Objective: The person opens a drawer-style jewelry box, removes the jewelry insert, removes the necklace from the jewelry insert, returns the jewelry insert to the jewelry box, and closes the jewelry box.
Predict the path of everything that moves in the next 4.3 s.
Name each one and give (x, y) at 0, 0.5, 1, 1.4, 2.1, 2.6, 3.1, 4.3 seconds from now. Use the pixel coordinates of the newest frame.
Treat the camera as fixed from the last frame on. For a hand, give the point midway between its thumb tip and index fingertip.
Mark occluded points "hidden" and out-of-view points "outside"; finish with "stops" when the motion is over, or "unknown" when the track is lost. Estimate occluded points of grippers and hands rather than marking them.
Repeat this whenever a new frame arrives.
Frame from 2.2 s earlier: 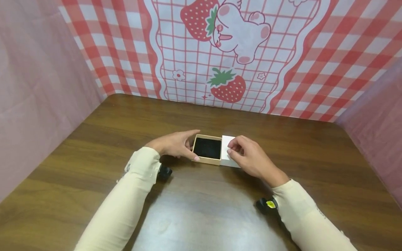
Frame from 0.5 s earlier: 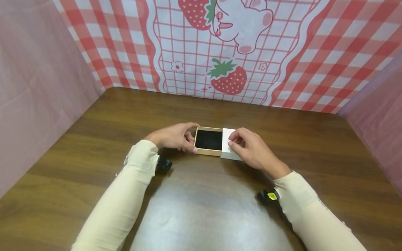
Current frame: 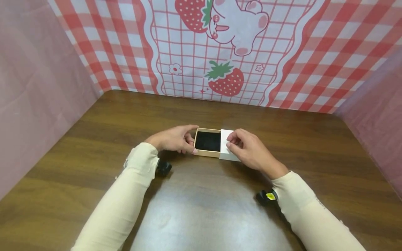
tan jewelry box drawer with black insert: (207, 142) (208, 142) (209, 142) (211, 142) (212, 142) (213, 143) (215, 143) (218, 144)
left hand: (202, 139) (203, 139) (203, 141) (203, 147) (206, 147) (209, 148) (212, 149) (218, 148)

